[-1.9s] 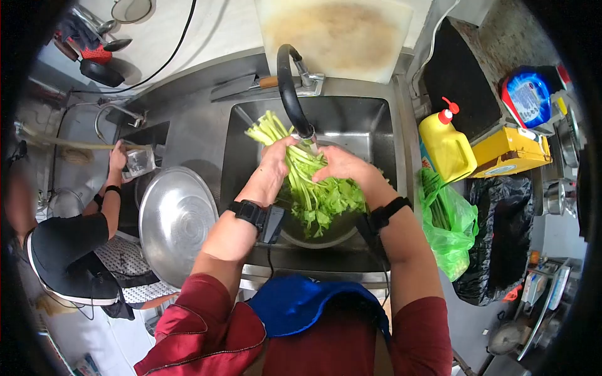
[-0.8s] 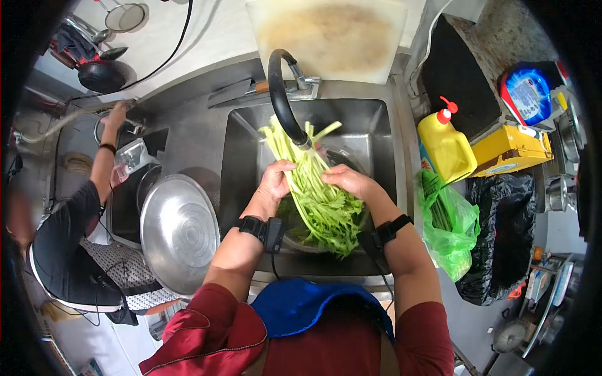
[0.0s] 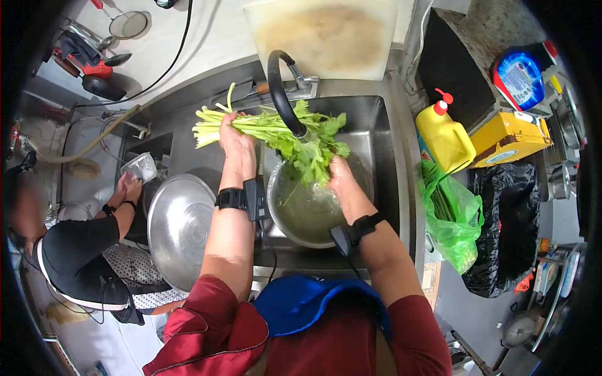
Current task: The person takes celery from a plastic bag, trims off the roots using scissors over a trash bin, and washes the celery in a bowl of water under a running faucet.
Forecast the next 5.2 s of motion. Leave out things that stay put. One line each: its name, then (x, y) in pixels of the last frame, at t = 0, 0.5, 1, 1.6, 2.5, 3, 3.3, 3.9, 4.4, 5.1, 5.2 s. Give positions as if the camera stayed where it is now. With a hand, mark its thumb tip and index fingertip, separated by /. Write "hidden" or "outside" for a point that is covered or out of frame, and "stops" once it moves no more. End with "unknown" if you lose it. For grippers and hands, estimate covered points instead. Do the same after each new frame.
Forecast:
bunch of celery: (275, 134) (270, 139) (277, 161) (307, 177) (297, 158) (306, 154) (296, 141) (177, 134) (75, 248) (173, 225) (180, 221)
wide shiny steel basin: (182, 230) (182, 230) (182, 230) (182, 230) (182, 230) (182, 230) (182, 230) (182, 230) (182, 230) (198, 213) (197, 202)
left hand: (235, 112)/(233, 112) (227, 122)/(225, 119) (240, 136)/(247, 121) (281, 158)/(295, 146) (265, 130)/(266, 123) (264, 121)/(265, 118) (264, 110)/(254, 102) (117, 108)/(116, 94) (49, 209)/(50, 182) (220, 214)/(213, 190) (227, 205)/(218, 182)
right hand: (321, 147)/(318, 146) (345, 165)/(341, 165) (318, 170)/(321, 166) (321, 158)/(324, 159) (344, 154)/(347, 151) (352, 159)/(336, 155) (371, 165)/(369, 155) (355, 202)/(352, 199) (245, 234)/(255, 226) (241, 209)/(242, 205) (240, 204)/(241, 200)

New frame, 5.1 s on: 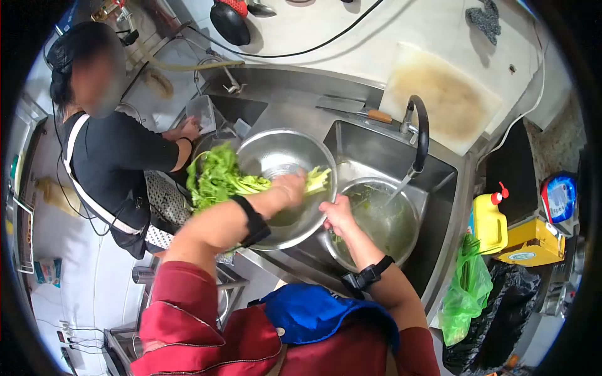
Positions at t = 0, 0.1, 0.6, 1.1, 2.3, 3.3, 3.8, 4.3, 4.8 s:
bunch of celery: (246, 184) (249, 185) (252, 172) stops
wide shiny steel basin: (284, 186) (288, 176) (287, 157) stops
left hand: (297, 198)/(300, 174) (300, 195)/(302, 170) (281, 190)/(301, 169) (227, 157)/(226, 145) (218, 162)/(230, 162) (220, 163)/(217, 174) (244, 194)/(253, 195) (235, 183)/(240, 168) (228, 190)/(227, 184)
right hand: (322, 204)/(323, 201) (324, 199)/(324, 196) (319, 177)/(320, 174) (316, 178)/(320, 177) (281, 175)/(279, 170) (317, 258)/(317, 254) (298, 213)/(294, 210) (307, 226)/(299, 220) (313, 230)/(306, 225)

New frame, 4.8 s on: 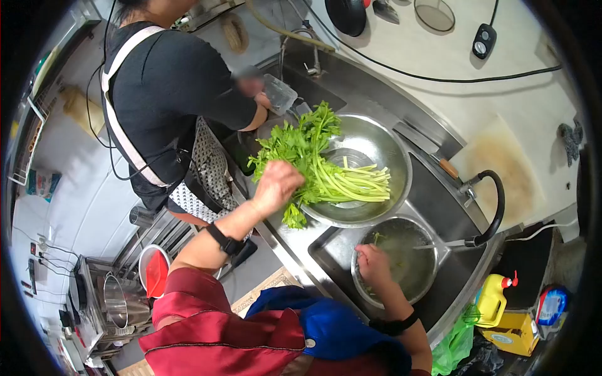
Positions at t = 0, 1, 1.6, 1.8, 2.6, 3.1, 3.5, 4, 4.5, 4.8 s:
loose celery stalk piece: hidden hidden (413, 255) (405, 270) hidden hidden hidden hidden hidden hidden
small celery scrap: hidden hidden hidden hidden hidden hidden (408, 243) (391, 290) (382, 161) hidden
left hand: (296, 185)/(300, 180) (377, 252)/(386, 243) (405, 261)/(402, 256) (400, 273)/(399, 268) (391, 231)/(397, 229) (400, 283)/(404, 283) (402, 252)/(404, 250) (386, 296)/(385, 294) (380, 186)/(386, 170) (398, 196)/(398, 193)
right hand: (362, 256)/(358, 250) (413, 334)/(415, 328) (418, 333)/(423, 326) (416, 332)/(420, 325) (428, 300)/(427, 295) (433, 311)/(435, 306) (432, 306)/(433, 302) (428, 286)/(430, 285) (406, 299)/(404, 300) (417, 300)/(417, 297)

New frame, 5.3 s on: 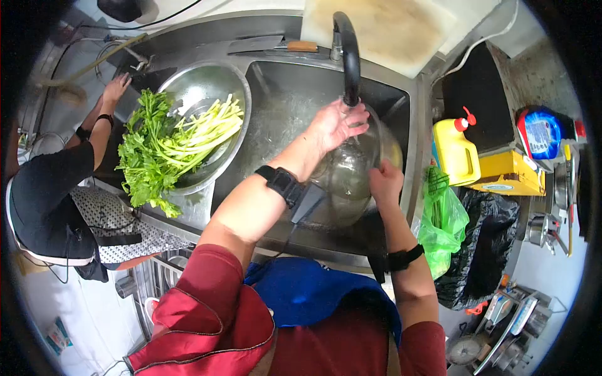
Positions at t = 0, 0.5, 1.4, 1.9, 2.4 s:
steel washing bowl: (353, 164) (321, 135) (333, 152) (316, 173) (342, 204)
left hand: (350, 101)/(359, 102) (309, 116)/(296, 106) (287, 159)/(290, 144) (279, 171)/(284, 149) (350, 199)/(358, 192)
right hand: (373, 171)/(377, 172) (342, 122)/(344, 120) (370, 154)/(378, 160) (361, 195)/(360, 181) (411, 290)/(410, 285)

